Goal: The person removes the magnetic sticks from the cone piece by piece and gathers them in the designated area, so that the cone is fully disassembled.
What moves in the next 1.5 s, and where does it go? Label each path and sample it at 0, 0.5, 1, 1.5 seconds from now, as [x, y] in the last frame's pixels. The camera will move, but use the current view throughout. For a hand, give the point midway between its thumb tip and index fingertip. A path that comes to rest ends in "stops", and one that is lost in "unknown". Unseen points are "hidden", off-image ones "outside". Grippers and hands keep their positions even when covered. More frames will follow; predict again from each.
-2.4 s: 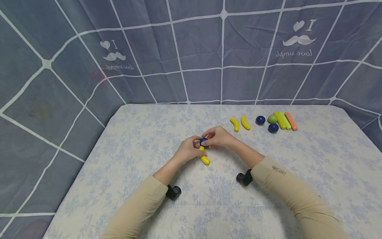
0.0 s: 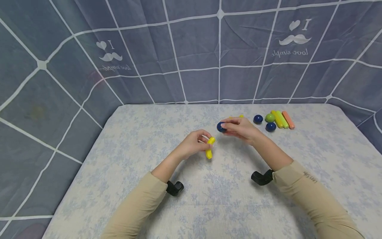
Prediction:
curved yellow magnetic stick: [209, 148] [205, 146] [214, 133] [219, 128]
dark blue magnetic ball: [221, 127] [248, 114] [258, 119] [262, 128]
left hand: [210, 143] [206, 140] [213, 130] [218, 124]
right hand: [220, 124] [249, 110] [257, 117] [259, 127]

